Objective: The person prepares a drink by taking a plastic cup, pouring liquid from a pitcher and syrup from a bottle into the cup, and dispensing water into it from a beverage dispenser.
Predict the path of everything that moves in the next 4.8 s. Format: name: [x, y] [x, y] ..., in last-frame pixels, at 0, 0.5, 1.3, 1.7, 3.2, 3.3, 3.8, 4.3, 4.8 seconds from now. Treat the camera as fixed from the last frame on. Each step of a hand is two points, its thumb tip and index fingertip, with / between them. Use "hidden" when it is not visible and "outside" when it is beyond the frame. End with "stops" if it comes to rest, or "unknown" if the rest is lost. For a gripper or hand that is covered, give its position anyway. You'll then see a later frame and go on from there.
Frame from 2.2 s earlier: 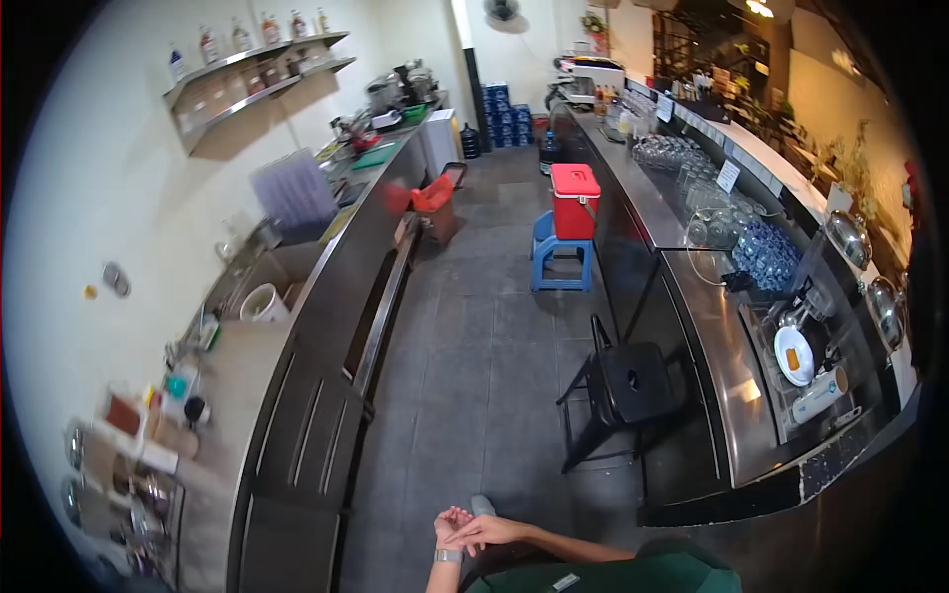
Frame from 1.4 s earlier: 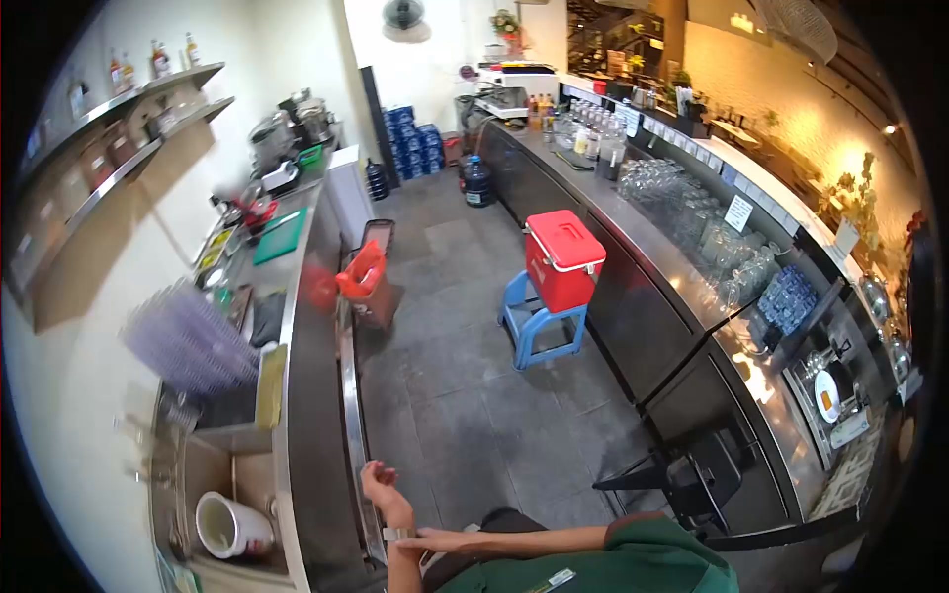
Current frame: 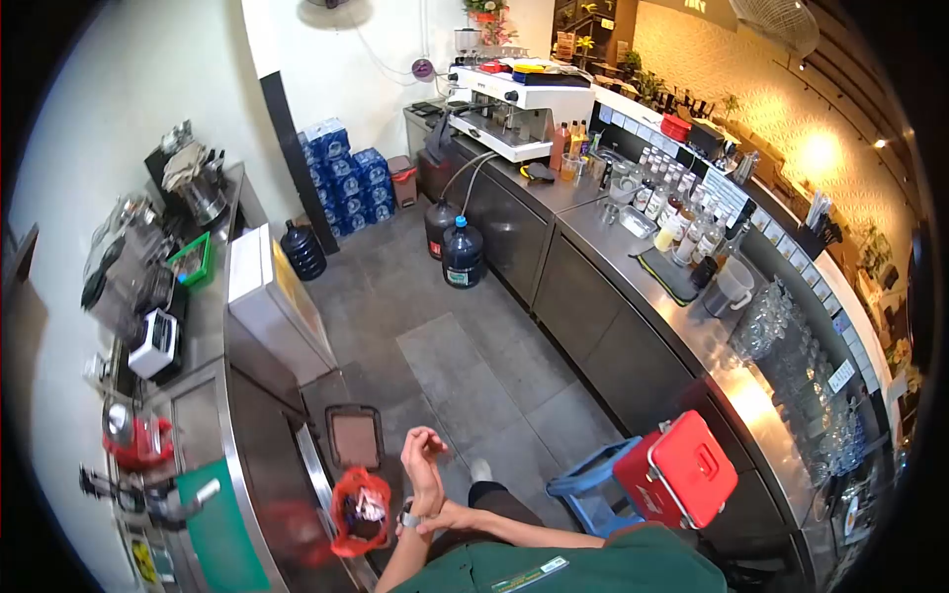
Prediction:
clear plastic cup: hidden hidden hidden hidden [202, 165] [202, 161] [229, 128] [246, 142] [271, 166]
clear plastic cup: hidden hidden hidden hidden hidden hidden [231, 127] [247, 140] [269, 166]
left hand: [420, 432]/[429, 432] [377, 254]/[383, 254] [314, 180]/[318, 180] [297, 153]/[300, 153] [209, 159]/[205, 155] [208, 152]/[205, 148] [219, 131]/[221, 130] [242, 143]/[238, 149] [275, 158]/[259, 170]
right hand: [418, 533]/[399, 522] [370, 328]/[370, 332] [325, 187]/[323, 191] [323, 156]/[322, 159] [262, 113]/[258, 107] [262, 113]/[259, 107] [264, 111]/[264, 104] [256, 136]/[254, 136] [270, 162]/[270, 165]

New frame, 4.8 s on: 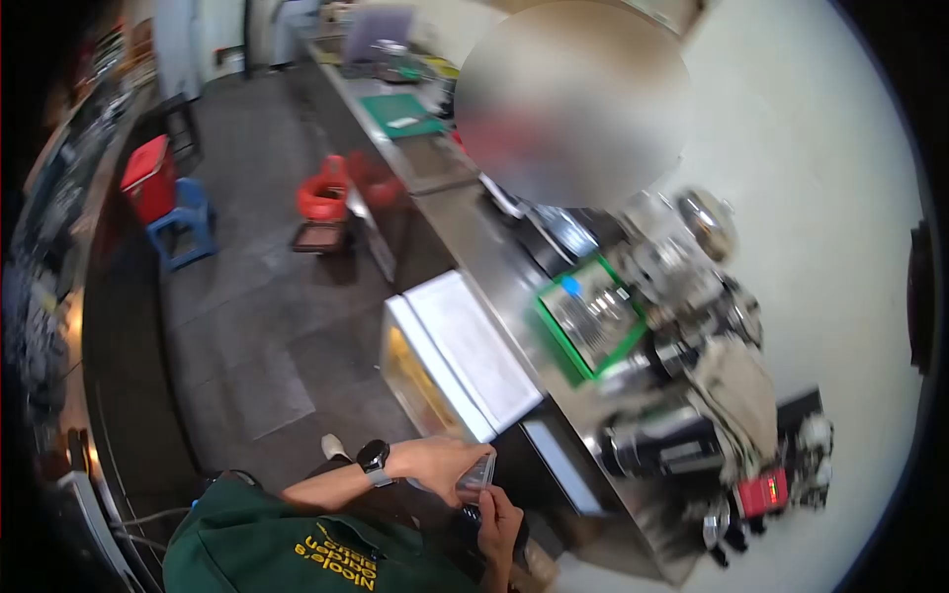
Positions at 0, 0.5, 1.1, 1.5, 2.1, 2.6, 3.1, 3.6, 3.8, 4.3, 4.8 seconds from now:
clear plastic cup: [466, 474] hidden hidden hidden [221, 97] [226, 79] [215, 46] [201, 50] [189, 53] [152, 70] [132, 80]
clear plastic cup: [474, 476] hidden hidden hidden [223, 96] [247, 64] [221, 49] [202, 53] [188, 59] [149, 80] [130, 90]
left hand: [464, 502]/[496, 452] [276, 303]/[274, 268] [255, 205]/[251, 194] [215, 162]/[213, 162] [223, 97]/[219, 99] [227, 77]/[227, 80] [216, 44]/[220, 45] [204, 47]/[201, 51] [194, 50]/[187, 54] [157, 67]/[148, 72] [136, 75]/[129, 83]
right hand: [483, 495]/[478, 487] [293, 280]/[289, 288] [272, 209]/[268, 210] [226, 154]/[220, 158] [229, 95]/[225, 96] [256, 58]/[257, 58] [227, 46]/[226, 46] [200, 52]/[201, 53] [187, 58]/[186, 60] [148, 78]/[147, 82] [127, 87]/[130, 89]

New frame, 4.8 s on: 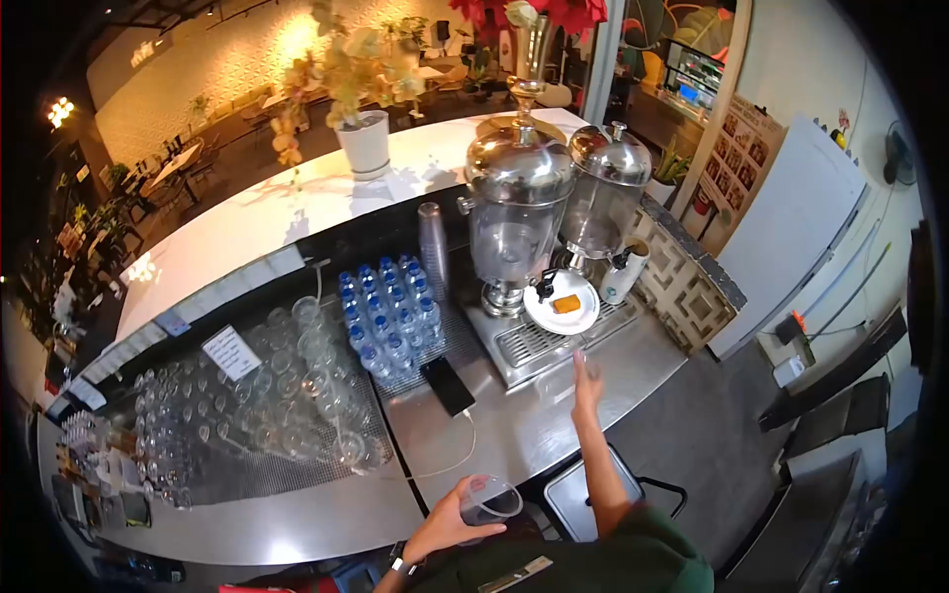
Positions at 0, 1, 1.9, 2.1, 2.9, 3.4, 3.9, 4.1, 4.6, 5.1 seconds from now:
clear plastic cup: [488, 503] [461, 413] [409, 498] [358, 591] hidden hidden hidden hidden [104, 531] [112, 500]
left hand: [502, 528]/[483, 481] [481, 428]/[450, 402] [439, 510]/[388, 483] outside/[341, 583] unknown
right hand: [573, 358]/[585, 361] [552, 275]/[566, 263] [435, 435]/[426, 425] [354, 575]/[328, 563] unknown

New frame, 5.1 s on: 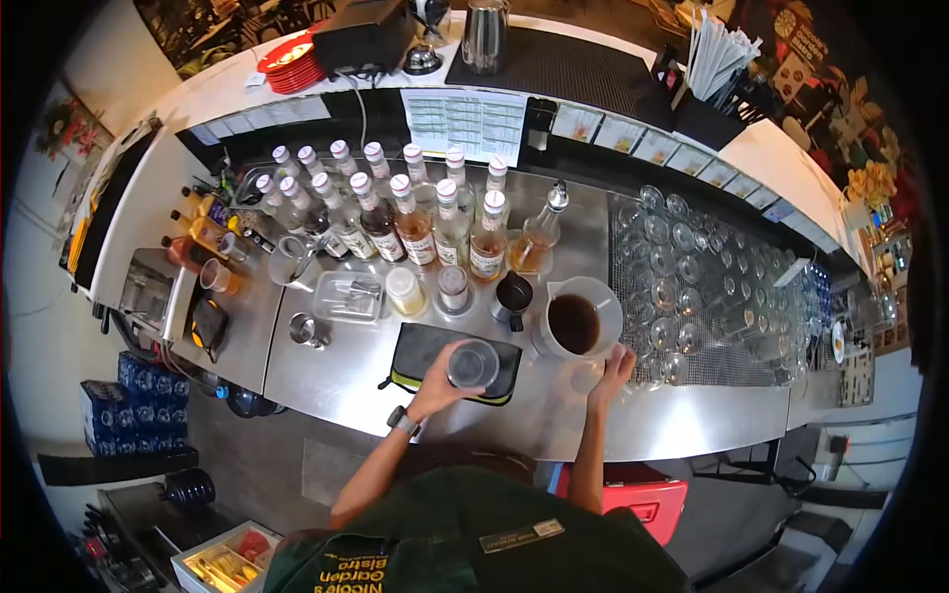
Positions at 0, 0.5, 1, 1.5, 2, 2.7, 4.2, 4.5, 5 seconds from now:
clear plastic cup: [472, 366] [467, 350] [484, 357] [487, 368] [489, 369] [489, 367] [400, 255] [377, 218] [459, 310]
translucent plastic pitcher: [575, 320] [567, 333] [536, 387] [538, 392] [546, 391] [547, 392] [587, 353] [594, 355] [598, 382]
left hand: [484, 390]/[471, 343] [477, 370]/[464, 328] [487, 379]/[483, 331] [493, 389]/[488, 343] [492, 389]/[486, 343] [493, 387]/[485, 342] [396, 283]/[426, 213] [376, 257]/[403, 170] [480, 347]/[462, 282]
right hand: [621, 346]/[614, 350] [613, 342]/[612, 369] [586, 382]/[599, 418] [581, 382]/[594, 420] [593, 381]/[605, 421] [593, 382]/[604, 424] [640, 369]/[625, 366] [647, 372]/[631, 374] [662, 390]/[652, 421]

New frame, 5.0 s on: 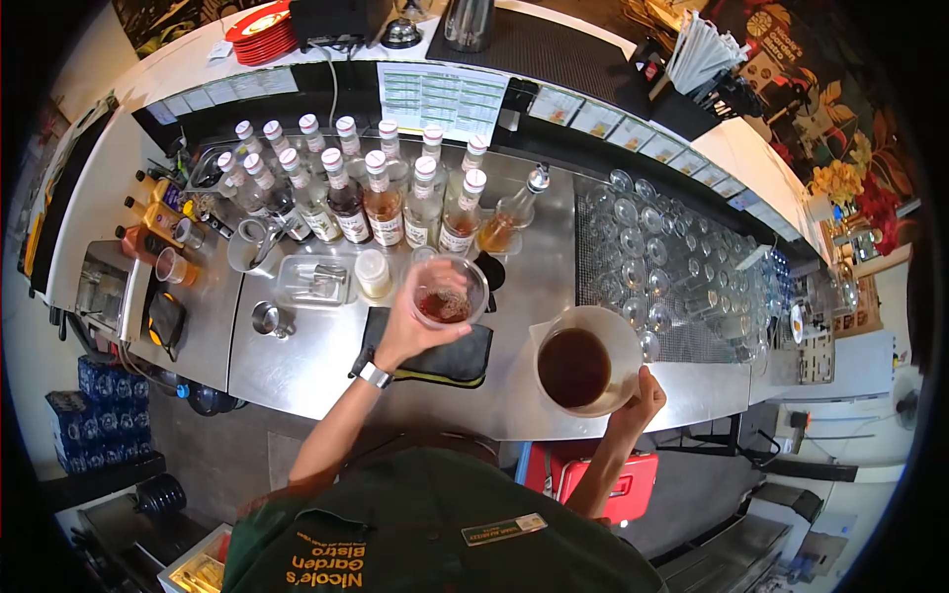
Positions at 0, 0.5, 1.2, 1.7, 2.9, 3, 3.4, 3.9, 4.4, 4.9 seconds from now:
clear plastic cup: [446, 294] [471, 347] [475, 354] [447, 299] [408, 320] [399, 329] [345, 349] [342, 352] [350, 334] [375, 333]
translucent plastic pitcher: [583, 362] [550, 369] [544, 369] [567, 336] [579, 286] stops
glass syrup bottle with pour spout: [512, 215] [512, 215] [512, 215] [512, 215] [512, 215] [512, 215] [511, 216] [524, 211] [558, 232] [462, 331]
left hand: [470, 331]/[448, 264] [488, 374]/[469, 319] [490, 379]/[472, 326] [471, 335]/[452, 264] [418, 377]/[413, 274] [412, 385]/[408, 283] [367, 398]/[348, 309] [361, 393]/[345, 309] [377, 369]/[352, 303] [396, 361]/[373, 307]
right hand: [644, 367]/[636, 398] [603, 356]/[621, 397] [590, 357]/[605, 393] [622, 334]/[613, 352] [554, 229]/[588, 214] [530, 205]/[566, 185] [517, 194]/[535, 184] [531, 187]/[551, 178] [595, 219]/[628, 195] [459, 331]/[475, 307]

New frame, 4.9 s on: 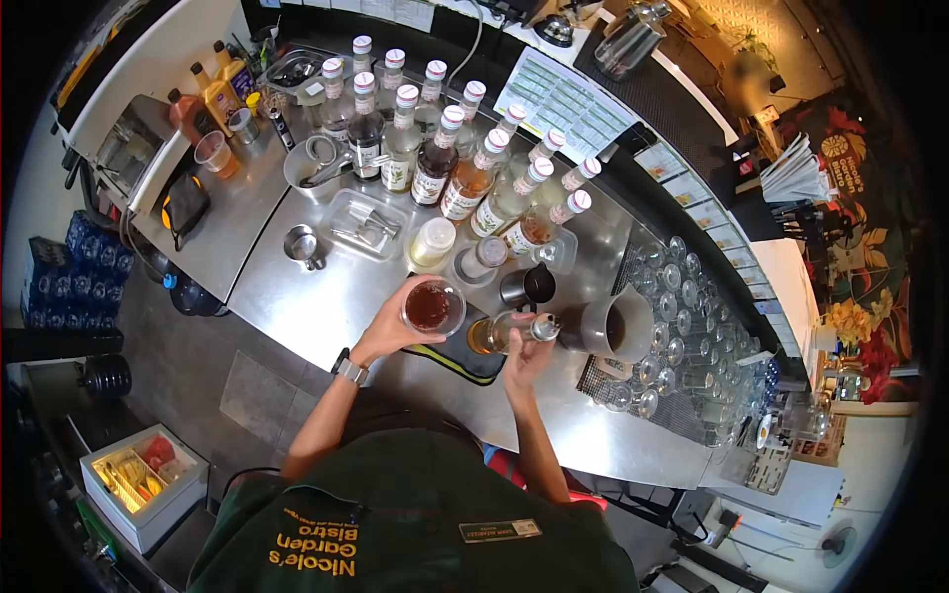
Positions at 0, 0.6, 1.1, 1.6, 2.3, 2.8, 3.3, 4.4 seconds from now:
clear plastic cup: [433, 307] [451, 307] [470, 331] stops
glass syrup bottle with pour spout: [506, 332] [519, 362] [547, 400] [551, 399] [573, 401] [562, 396] [553, 387] [558, 395]
left hand: [444, 342]/[440, 280] [459, 336]/[455, 280] [478, 351]/[472, 306] [462, 347]/[463, 304] stops
right hand: [512, 333]/[536, 316] [497, 337]/[520, 301] [503, 372]/[513, 342] [507, 371]/[512, 343] [526, 381]/[534, 342] [517, 371]/[523, 337] [507, 367]/[512, 333] [514, 379]/[519, 346]

